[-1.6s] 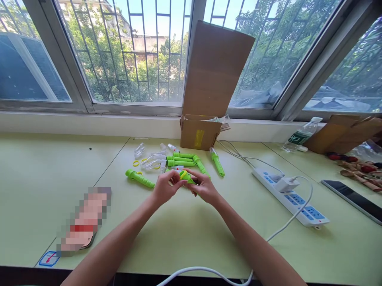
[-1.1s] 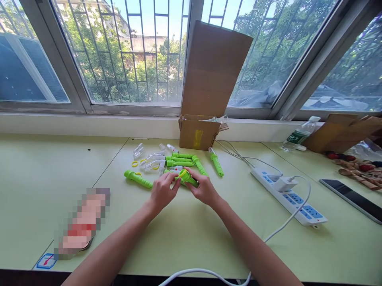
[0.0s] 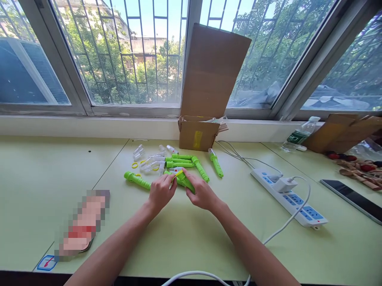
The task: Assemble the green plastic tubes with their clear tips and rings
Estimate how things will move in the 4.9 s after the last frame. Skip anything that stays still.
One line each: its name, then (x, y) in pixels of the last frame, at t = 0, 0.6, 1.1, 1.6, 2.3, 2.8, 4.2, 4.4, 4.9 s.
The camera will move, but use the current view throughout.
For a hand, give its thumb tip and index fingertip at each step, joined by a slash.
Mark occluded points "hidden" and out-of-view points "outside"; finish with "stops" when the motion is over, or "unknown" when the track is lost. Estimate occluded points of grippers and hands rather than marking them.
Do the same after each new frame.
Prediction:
left hand: (175, 180)/(176, 178) (175, 179)/(176, 176) (173, 180)/(173, 183) (175, 181)/(174, 186) (176, 180)/(175, 179) (174, 180)/(174, 179) (174, 181)/(174, 181) (173, 180)/(173, 181) (172, 182)/(171, 186)

